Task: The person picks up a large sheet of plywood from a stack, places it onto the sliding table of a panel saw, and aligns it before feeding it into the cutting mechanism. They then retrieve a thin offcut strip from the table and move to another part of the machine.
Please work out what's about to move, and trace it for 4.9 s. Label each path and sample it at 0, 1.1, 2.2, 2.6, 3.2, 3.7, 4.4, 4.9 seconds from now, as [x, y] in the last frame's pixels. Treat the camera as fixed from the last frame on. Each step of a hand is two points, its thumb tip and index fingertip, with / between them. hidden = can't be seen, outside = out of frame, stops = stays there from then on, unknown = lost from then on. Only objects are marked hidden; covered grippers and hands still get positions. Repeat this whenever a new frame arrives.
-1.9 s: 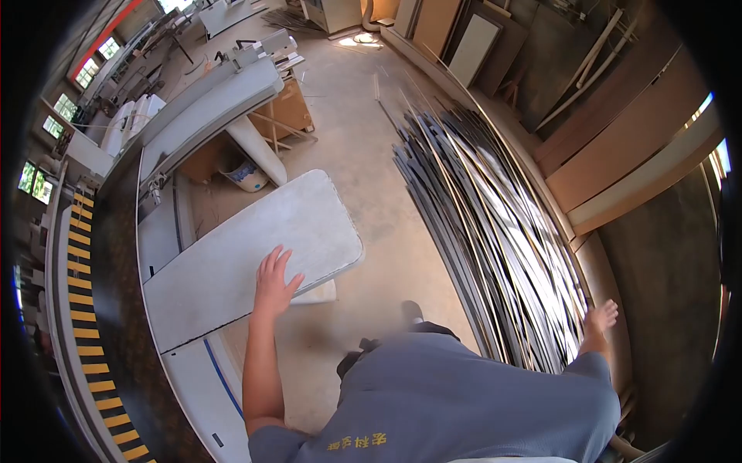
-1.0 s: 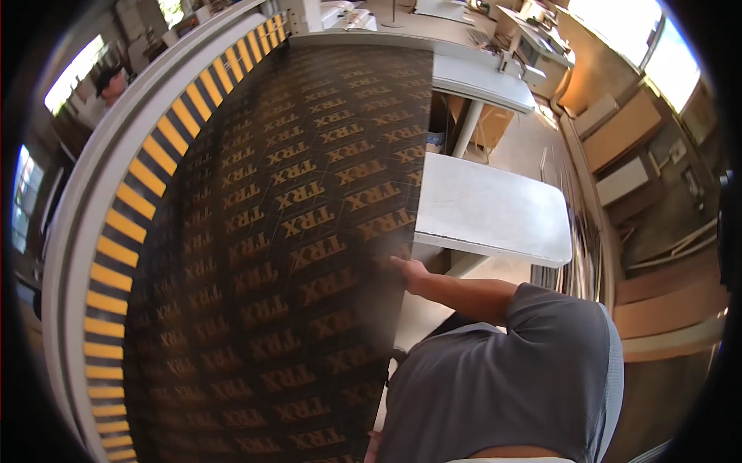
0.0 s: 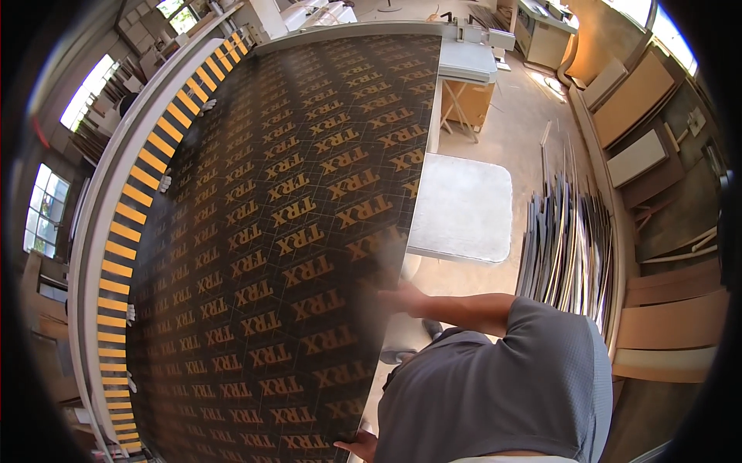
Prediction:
large dark plywood sheet with TRX print: [272, 226] [239, 227] [119, 358] [218, 401] [247, 401] stops
left hand: [336, 431]/[346, 426] [317, 451]/[334, 447] [323, 457]/[326, 448] [323, 425]/[327, 416] [325, 420]/[330, 411] stops
right hand: [382, 292]/[381, 296] [370, 300]/[370, 309] [373, 268]/[367, 268] [377, 225]/[370, 232] stops

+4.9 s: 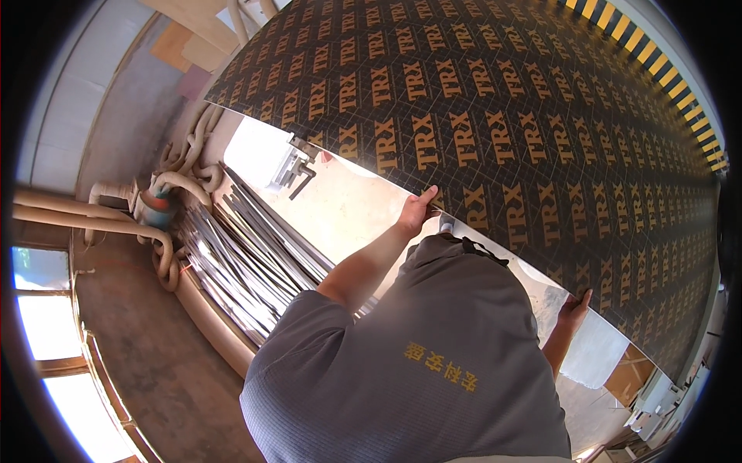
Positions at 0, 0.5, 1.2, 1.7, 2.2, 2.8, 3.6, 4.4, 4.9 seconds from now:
large dark plywood sheet with TRX print: [504, 125] [505, 124] [484, 118] [470, 129] [468, 112] [454, 102] [479, 85] [479, 75] [509, 80]
left hand: [434, 186]/[441, 193] [434, 186]/[441, 195] [404, 143]/[401, 129] [390, 144]/[386, 125] [391, 141]/[386, 122] [393, 141]/[388, 122] [390, 142]/[386, 125] stops
right hand: [591, 290]/[585, 282] [592, 290]/[585, 281] [604, 275]/[597, 276] [589, 262]/[605, 258] stops

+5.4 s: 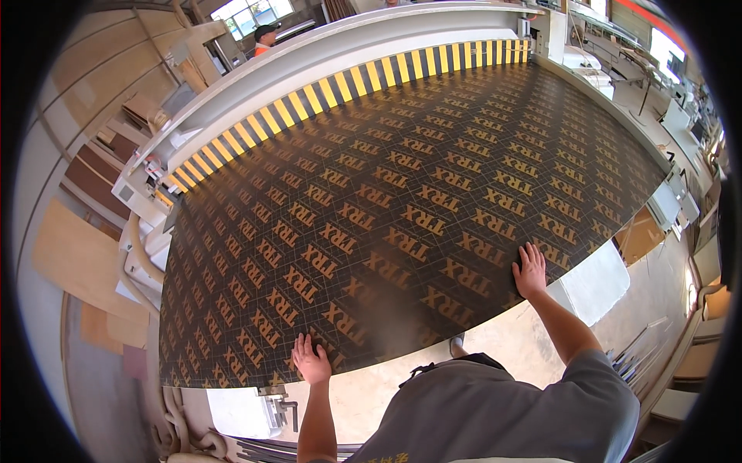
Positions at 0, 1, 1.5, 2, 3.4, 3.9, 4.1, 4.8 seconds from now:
large dark plywood sheet with TRX print: [388, 197] [394, 186] [392, 184] [399, 182] [399, 186] [409, 181] [428, 174] [443, 174]
left hand: [318, 345]/[308, 335] [331, 377]/[333, 382] [328, 372]/[337, 368] [329, 370]/[337, 363] [322, 366]/[333, 357] [317, 375]/[330, 372] [313, 371]/[324, 372] [312, 372]/[321, 382]
right hand: [516, 264]/[524, 246] [538, 299]/[535, 302] [534, 288]/[525, 292] [531, 285]/[521, 284] [535, 276]/[524, 283] [533, 285]/[521, 292] [529, 284]/[516, 295] [536, 282]/[527, 287]

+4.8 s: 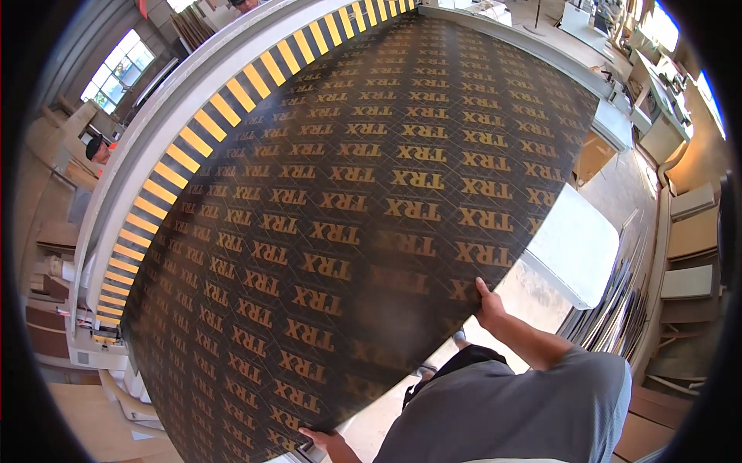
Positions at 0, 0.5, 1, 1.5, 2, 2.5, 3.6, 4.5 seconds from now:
large dark plywood sheet with TRX print: [336, 191] [326, 185] [346, 183] [351, 158] [420, 225] [370, 176] hidden [626, 274]
left hand: [300, 426]/[313, 427] [309, 426]/[320, 428] [357, 388]/[337, 383] [361, 365]/[338, 364] [398, 355]/[375, 337] [337, 251]/[314, 240] [625, 372]/[632, 357] [618, 357]/[616, 354]
right hand: [478, 280]/[470, 284] [488, 283]/[478, 288] [492, 260]/[490, 252] [478, 257]/[477, 246] [493, 261]/[496, 238] [578, 372]/[594, 367] [623, 444]/[630, 438] [675, 269]/[677, 257]

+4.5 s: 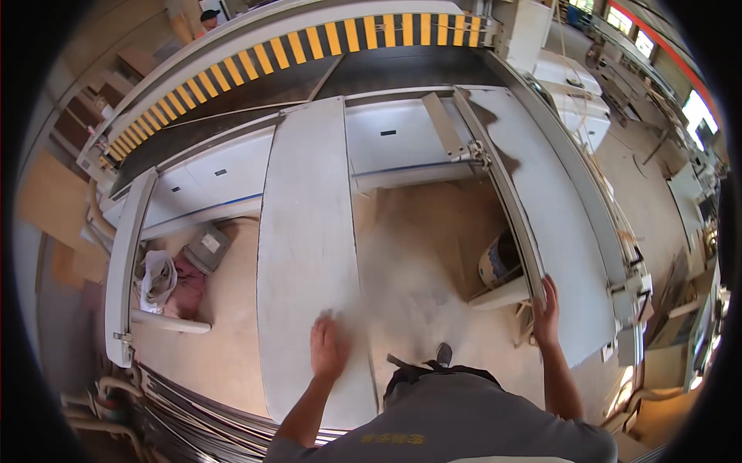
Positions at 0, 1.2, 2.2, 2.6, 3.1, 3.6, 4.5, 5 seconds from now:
large dark plywood sheet with TRX print: [238, 104] [238, 104] [406, 63] [399, 63] [367, 59] stops
left hand: [345, 341]/[335, 323] [370, 86]/[364, 73] [405, 65]/[408, 60] [410, 64]/[412, 60] [420, 90]/[417, 80] [393, 97]/[392, 89] unknown
right hand: [535, 304]/[543, 284] [495, 144]/[511, 140] [491, 141]/[507, 136] [493, 143]/[508, 136] [503, 147]/[511, 138] [513, 168]/[524, 159] [517, 181]/[529, 177] unknown

